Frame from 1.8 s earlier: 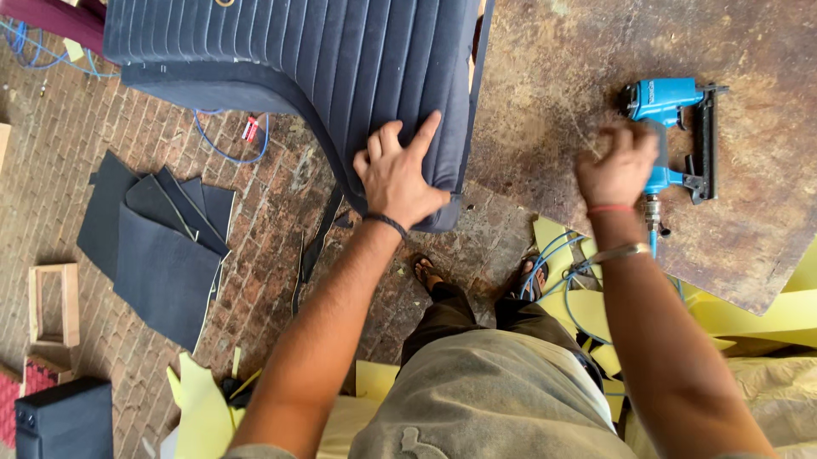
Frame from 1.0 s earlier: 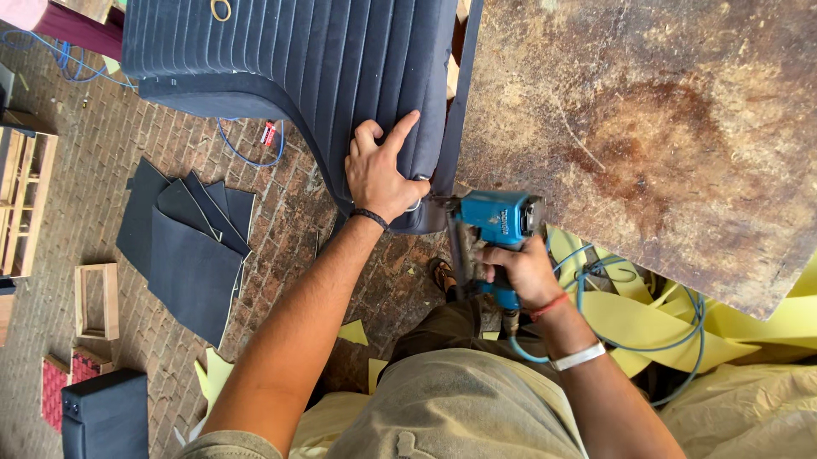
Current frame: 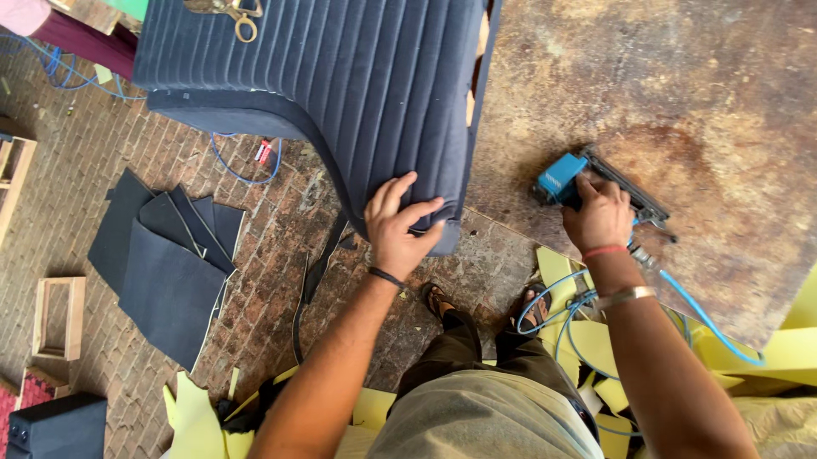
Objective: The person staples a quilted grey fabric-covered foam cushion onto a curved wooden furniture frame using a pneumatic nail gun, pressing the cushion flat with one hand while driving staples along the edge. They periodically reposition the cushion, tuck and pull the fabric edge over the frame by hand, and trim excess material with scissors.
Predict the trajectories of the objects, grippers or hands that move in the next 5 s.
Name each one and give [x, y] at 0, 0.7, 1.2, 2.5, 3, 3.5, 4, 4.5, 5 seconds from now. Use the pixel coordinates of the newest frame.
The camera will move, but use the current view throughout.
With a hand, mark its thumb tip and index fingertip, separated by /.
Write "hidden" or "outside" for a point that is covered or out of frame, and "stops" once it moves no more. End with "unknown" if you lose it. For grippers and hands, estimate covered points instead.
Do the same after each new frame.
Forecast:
blue pneumatic staple gun: [600, 198] [595, 204] [595, 204] [497, 266] [501, 263] [525, 207] [495, 167] [498, 211] [487, 222]
left hand: [441, 222]/[440, 203] [445, 214]/[403, 166] [442, 222]/[416, 165] [432, 234]/[416, 177] [432, 186]/[416, 148] [446, 163]/[434, 113] [435, 174]/[433, 115] [428, 218]/[408, 160] [428, 215]/[410, 154]
right hand: [557, 203]/[572, 167] [442, 212]/[438, 221] [437, 212]/[432, 219] [488, 270]/[472, 258] [483, 266]/[484, 268] [501, 219]/[510, 214] [500, 159]/[466, 163] [503, 200]/[473, 212] [489, 206]/[463, 215]

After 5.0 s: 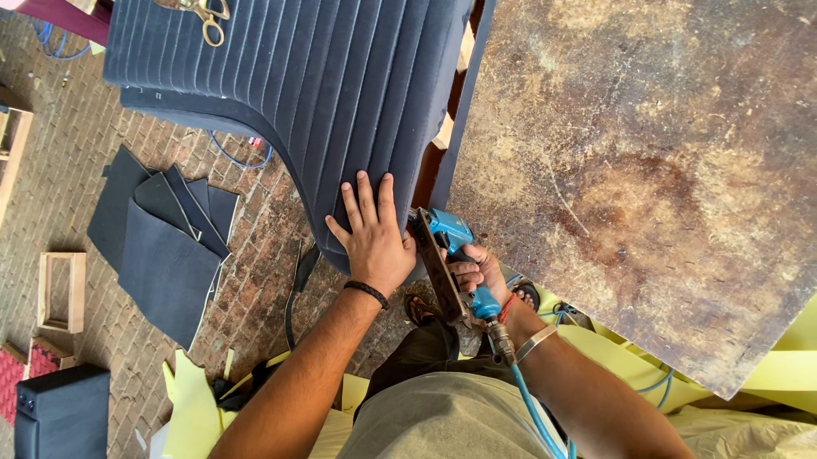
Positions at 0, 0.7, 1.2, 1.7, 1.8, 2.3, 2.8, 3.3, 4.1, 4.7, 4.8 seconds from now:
blue pneumatic staple gun: [454, 261] [453, 223] [427, 184] [471, 168] [483, 151] [460, 104] [519, 74] [504, 5] [646, 109] [631, 85] [631, 85]
grey quilted cushion on wooden frame: [300, 79] [300, 79] [300, 79] [300, 79] [300, 79] [300, 79] [300, 79] [300, 79] [274, 20] [288, 47] [290, 39]
left hand: [403, 237]/[384, 176] [370, 174]/[346, 134] [389, 158]/[389, 100] [419, 91]/[393, 36] [436, 79]/[420, 23] [422, 89]/[424, 17] [475, 8]/outside [461, 9]/outside outside [465, 148]/[480, 118] [456, 158]/[472, 139]
right hand: [463, 235]/[435, 244] [478, 206]/[441, 207] [451, 171]/[420, 174] [495, 157]/[456, 155] [508, 140]/[468, 137] [477, 97]/[446, 105] [534, 71]/[502, 71] [518, 15]/[484, 16] [611, 140]/[635, 98] [406, 77]/[408, 34] [387, 103]/[392, 54]

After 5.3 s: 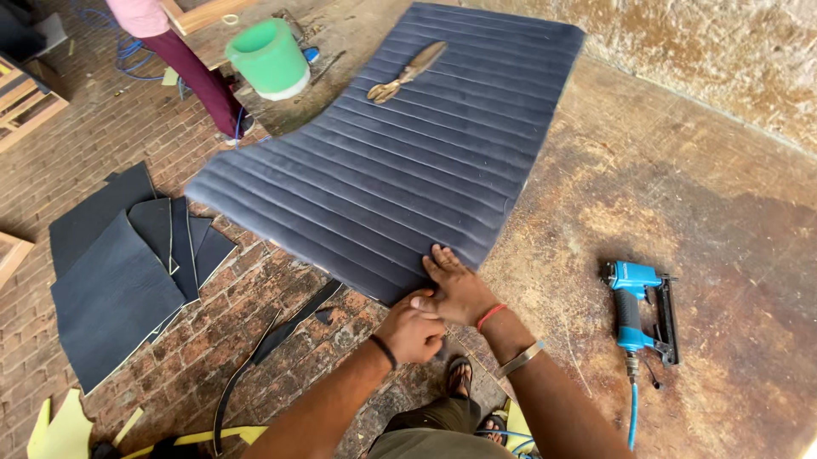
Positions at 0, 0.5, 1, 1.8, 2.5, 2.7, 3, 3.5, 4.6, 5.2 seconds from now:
blue pneumatic staple gun: [641, 307] [641, 307] [641, 307] [641, 307] [641, 307] [641, 307] [641, 307] [641, 307] [641, 307] [527, 370]
grey quilted cushion on wooden frame: [408, 159] [406, 151] [407, 156] [422, 163] [423, 179] stops
left hand: [437, 335]/[431, 339] [333, 292]/[332, 298] [365, 262]/[363, 266] [297, 205]/[299, 206] [416, 244]/[432, 238] [426, 219]/[430, 222] [429, 240]/[435, 236] [435, 260]/[435, 255] [423, 270]/[438, 204] [432, 270]/[447, 205]
right hand: [410, 304]/[427, 254] [440, 260]/[456, 221] [514, 167]/[558, 193] [463, 254]/[479, 252] [475, 290]/[482, 275] [458, 276]/[484, 241] [442, 273]/[467, 237] [463, 265]/[462, 264] [623, 341]/[651, 317] [522, 388]/[541, 374]

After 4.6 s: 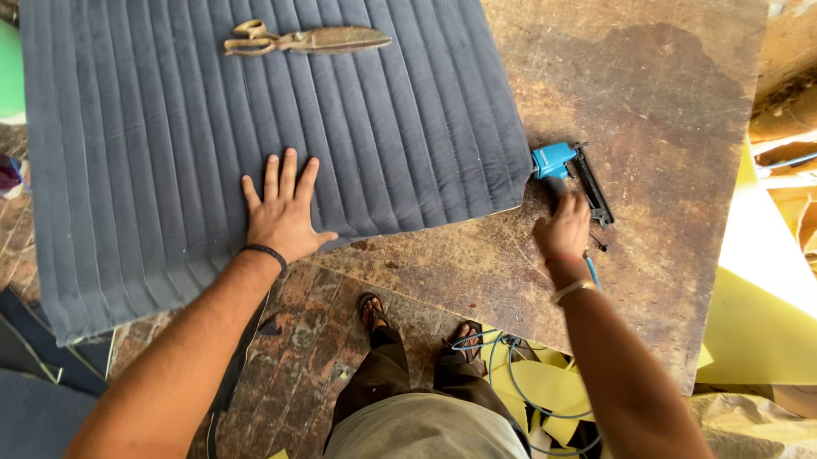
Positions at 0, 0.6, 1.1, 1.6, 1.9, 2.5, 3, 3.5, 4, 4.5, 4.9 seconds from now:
blue pneumatic staple gun: [569, 182] [485, 279] [419, 267] [387, 276] [408, 275] [534, 292] [543, 298] [537, 300] [517, 272] [513, 262] [508, 260]
left hand: [335, 236]/[313, 157] [344, 230]/[324, 153] [338, 223]/[334, 155] [329, 220]/[331, 151] [321, 218]/[328, 153] [445, 177]/[449, 133] [476, 213]/[503, 156] [483, 213]/[502, 155] [482, 210]/[503, 150] [480, 212]/[500, 148] [469, 219]/[505, 152]
right hand: [543, 209]/[559, 177] [478, 294]/[488, 272] [421, 284]/[416, 249] [386, 289]/[384, 254] [409, 286]/[408, 253] [490, 266]/[512, 248] [492, 199]/[478, 205] [486, 279]/[520, 262] [484, 263]/[493, 257] [479, 250]/[482, 248] [473, 248]/[478, 244]

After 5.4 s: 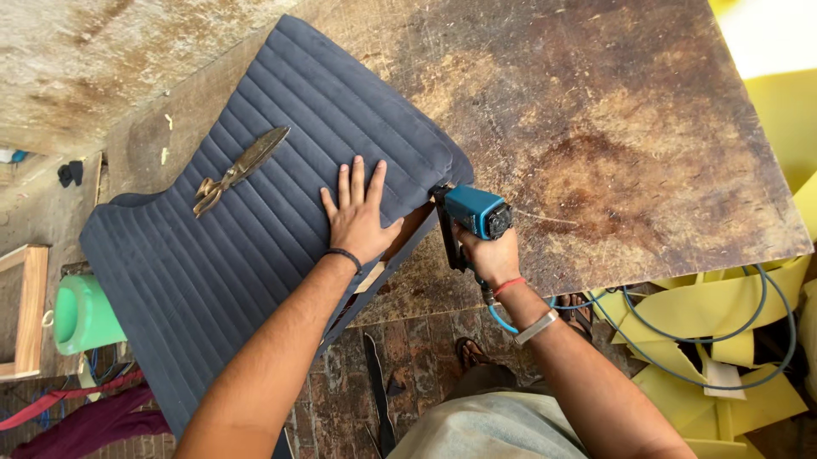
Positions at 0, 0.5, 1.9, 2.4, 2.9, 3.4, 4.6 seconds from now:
blue pneumatic staple gun: [470, 223] [437, 254] [408, 284] [407, 282] [457, 229] [459, 206] [515, 239]
left hand: [400, 223]/[379, 162] [394, 224]/[381, 161] [336, 265]/[339, 219] [333, 252]/[338, 210] [323, 235]/[327, 200] [325, 230]/[327, 198] [202, 368]/[170, 387]
right hand: [456, 226]/[460, 210] [438, 218]/[417, 234] [395, 270]/[401, 282] [393, 263]/[394, 275] [450, 259]/[449, 236] [470, 229]/[462, 193] [368, 269]/[323, 232]

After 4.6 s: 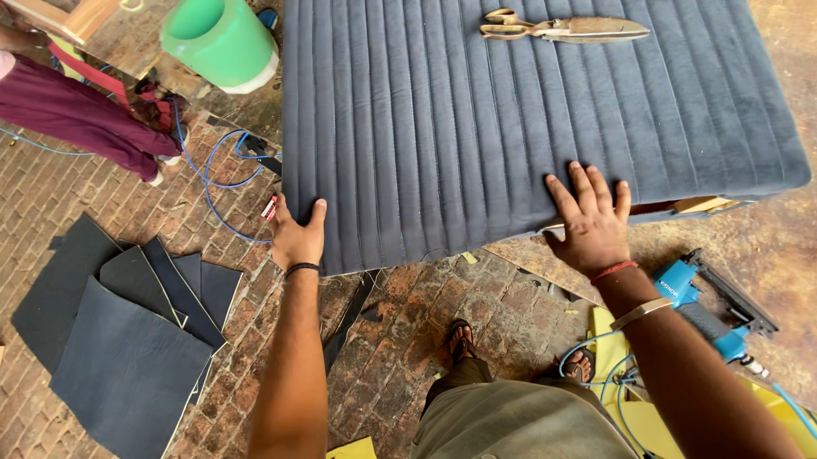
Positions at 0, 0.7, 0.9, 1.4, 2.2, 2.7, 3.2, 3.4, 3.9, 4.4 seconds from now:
blue pneumatic staple gun: [709, 306] [709, 306] [709, 306] [709, 306] [710, 305] [614, 289] [578, 279] [580, 278] [627, 264] [628, 271]
grey quilted cushion on wooden frame: [511, 115] [536, 115] [541, 120] [562, 104] stops
left hand: [323, 197]/[274, 187] [471, 248]/[437, 202] [509, 253]/[489, 197] [541, 249]/[537, 175] [524, 230]/[530, 157] [520, 232]/[526, 160] [509, 234]/[523, 164] [507, 235]/[525, 164] [496, 234]/[524, 165] [497, 230]/[528, 155]
right hand: [544, 235]/[548, 175] [611, 191]/[584, 197] [624, 211]/[614, 213] [602, 210]/[589, 208] [632, 322]/[708, 267] [588, 293]/[590, 273] [552, 278]/[552, 263] [554, 282]/[550, 268] [604, 247]/[590, 247] [605, 249]/[587, 251]

